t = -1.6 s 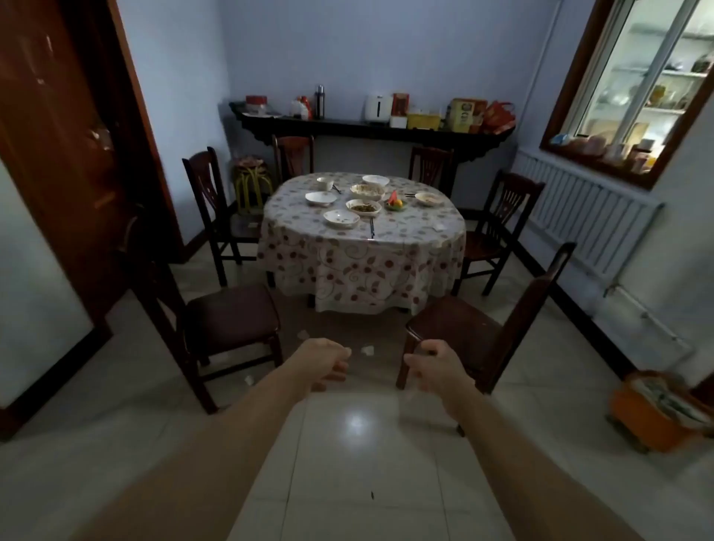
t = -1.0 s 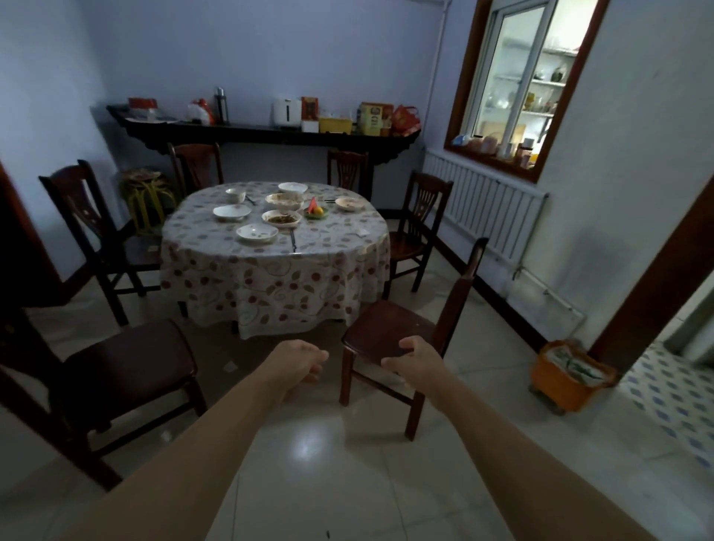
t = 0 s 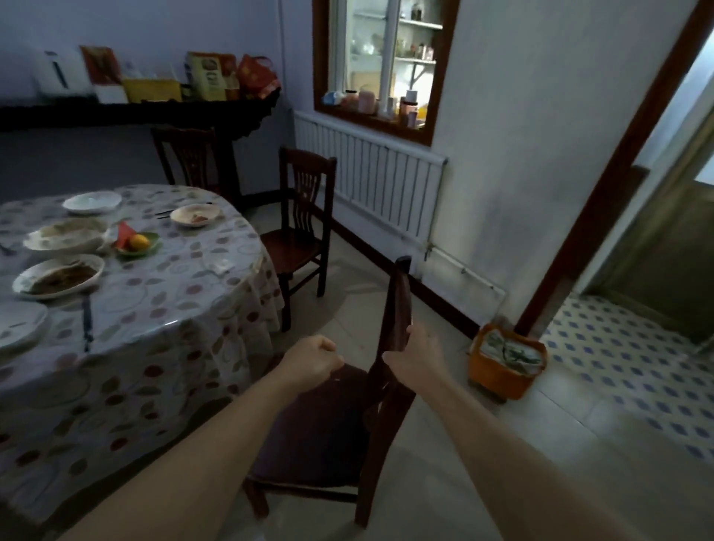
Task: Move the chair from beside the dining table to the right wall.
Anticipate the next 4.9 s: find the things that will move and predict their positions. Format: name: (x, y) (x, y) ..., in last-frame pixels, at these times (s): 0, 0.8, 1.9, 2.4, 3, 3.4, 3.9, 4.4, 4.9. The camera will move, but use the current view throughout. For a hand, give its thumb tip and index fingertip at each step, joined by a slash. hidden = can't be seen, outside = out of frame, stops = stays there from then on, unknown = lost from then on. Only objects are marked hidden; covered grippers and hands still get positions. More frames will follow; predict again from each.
dark wooden chair: (357, 418) (367, 410) (348, 369) (366, 339) (418, 282) (437, 267) (446, 260) (451, 265) (455, 266)
left hand: (341, 359)/(336, 350) (388, 309)/(418, 297) (355, 263)/(363, 264) (365, 234)/(374, 234) (424, 193)/(431, 191) (443, 185)/(447, 185) (458, 183)/(460, 183) (471, 185)/(474, 185) (477, 182)/(484, 179)
right hand: (390, 353)/(407, 328) (392, 333)/(402, 333) (351, 291)/(353, 295) (380, 257)/(378, 259) (448, 202)/(450, 199) (467, 192)/(465, 184) (476, 190)/(477, 181) (491, 192)/(491, 189) (492, 193)/(496, 192)

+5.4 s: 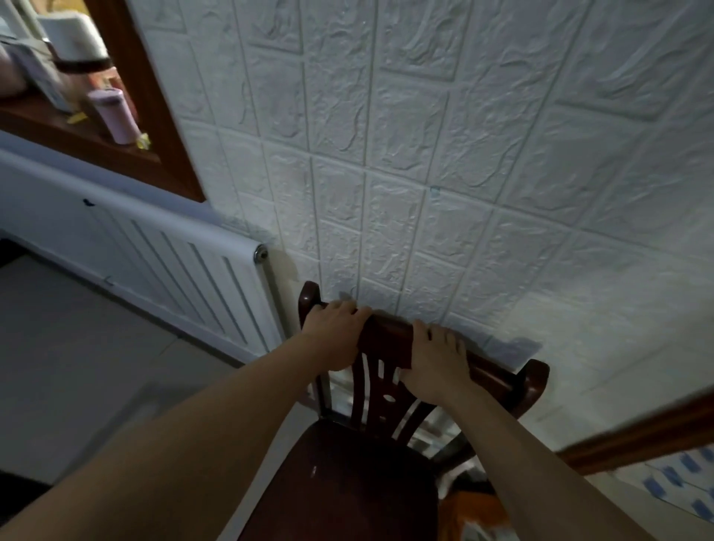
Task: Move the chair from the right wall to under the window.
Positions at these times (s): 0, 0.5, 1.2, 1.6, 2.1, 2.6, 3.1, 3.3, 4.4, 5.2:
dark wooden chair: (371, 446) (366, 404) stops
dark wooden chair: outside outside outside outside outside outside outside outside (113, 347) (123, 333)
left hand: (356, 344)/(371, 305) (155, 382)/(164, 333) outside outside outside outside outside outside (90, 244)/(97, 244) (129, 233)/(147, 226)
right hand: (394, 367)/(415, 317) (223, 402)/(248, 347) outside outside outside outside outside outside (120, 267)/(133, 262) (170, 258)/(178, 250)

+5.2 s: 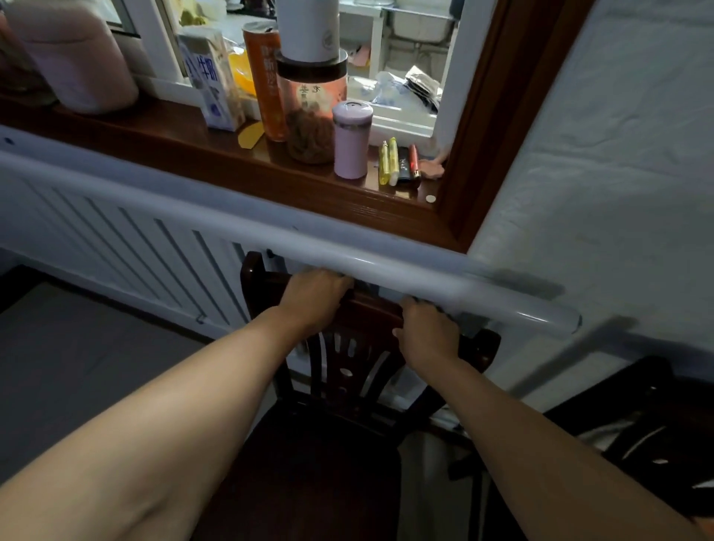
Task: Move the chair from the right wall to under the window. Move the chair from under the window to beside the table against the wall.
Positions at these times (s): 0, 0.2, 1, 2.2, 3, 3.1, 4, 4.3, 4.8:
dark wooden chair: (337, 424) (341, 427) (343, 512) hidden hidden hidden hidden hidden hidden
left hand: (335, 296)/(348, 282) (333, 317)/(351, 274) (156, 528)/(143, 447) unknown
right hand: (401, 326)/(403, 313) (387, 351)/(402, 300) (264, 476)/(267, 403) unknown

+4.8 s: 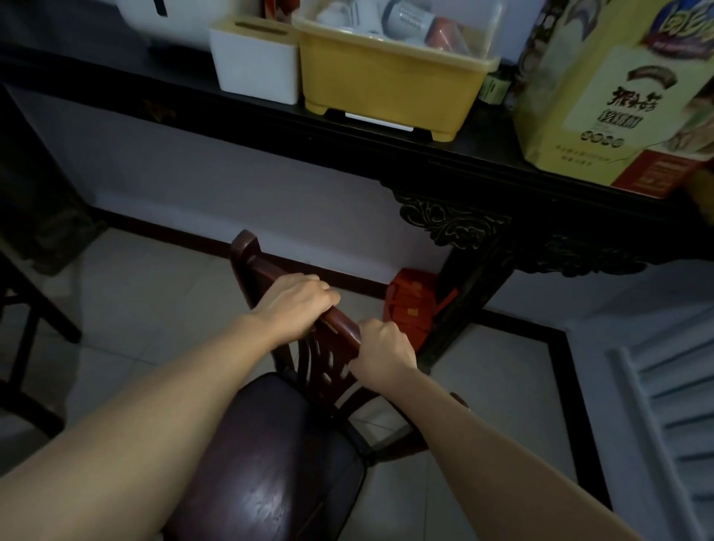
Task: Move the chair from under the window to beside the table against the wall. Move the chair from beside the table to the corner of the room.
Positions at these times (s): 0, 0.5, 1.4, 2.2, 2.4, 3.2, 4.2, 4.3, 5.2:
dark wooden chair: (315, 407) (340, 412) (641, 493) outside outside outside outside outside hidden
left hand: (320, 308)/(329, 305) (350, 314)/(361, 321) outside outside outside outside outside outside (342, 359)/(323, 308)
right hand: (356, 358)/(360, 339) (400, 379)/(407, 355) outside outside outside outside outside outside (441, 395)/(433, 327)

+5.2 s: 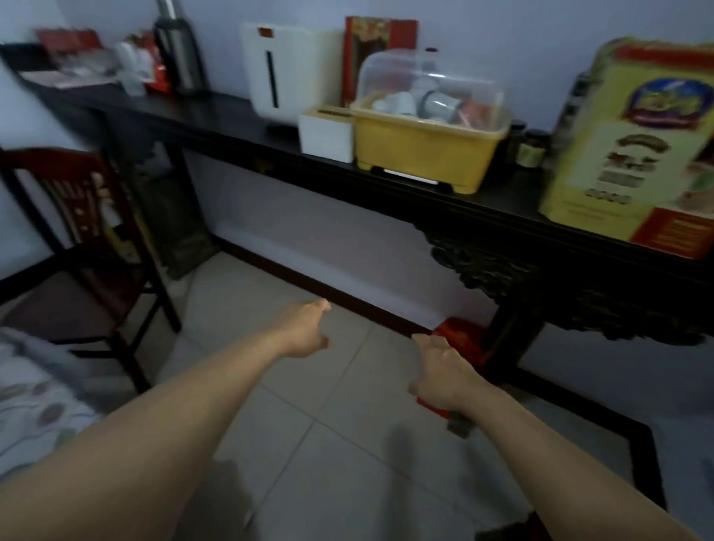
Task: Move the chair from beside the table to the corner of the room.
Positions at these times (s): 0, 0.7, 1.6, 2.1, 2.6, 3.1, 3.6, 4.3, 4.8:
dark wooden chair: (95, 268) (95, 268) (95, 268) (95, 268) (95, 268) (106, 256) (57, 262) (14, 236) (7, 201)
left hand: (330, 338)/(328, 301) (159, 297)/(146, 275) (92, 195)/(66, 181) (59, 159)/(41, 148) (60, 159)/(46, 144) (55, 161)/(54, 153) outside outside outside
right hand: (404, 386)/(415, 335) (228, 296)/(228, 259) (134, 186)/(124, 170) (91, 156)/(81, 136) (75, 153)/(68, 141) (68, 162)/(70, 165) (16, 165)/(11, 161) outside outside

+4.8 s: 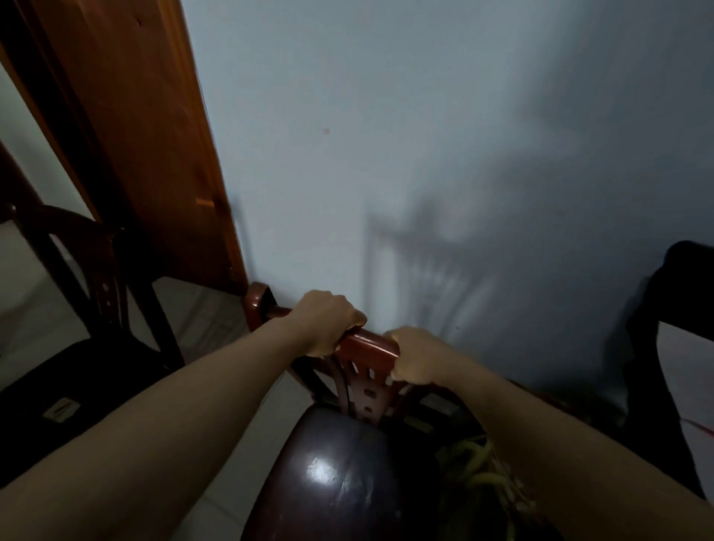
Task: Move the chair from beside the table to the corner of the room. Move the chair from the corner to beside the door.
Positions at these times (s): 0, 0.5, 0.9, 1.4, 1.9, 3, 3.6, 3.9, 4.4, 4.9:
dark wooden chair: (359, 429) (402, 374) (412, 364) (419, 361) (417, 354) (407, 346) (407, 346) (407, 346) (407, 346) hidden
left hand: (340, 334)/(348, 327) (407, 277)/(411, 271) (425, 266)/(430, 260) (436, 259)/(448, 251) (432, 251)/(446, 241) (399, 262)/(402, 235) (271, 259)/(261, 226) (160, 283)/(149, 246) (8, 307)/outside (49, 257)/(39, 223)
right hand: (389, 377)/(378, 356) (452, 302)/(442, 295) (463, 283)/(463, 276) (474, 273)/(480, 271) (476, 289)/(479, 266) (416, 276)/(424, 251) (307, 271)/(309, 237) (202, 299)/(206, 256) (68, 300)/(65, 247) (73, 252)/(78, 214)

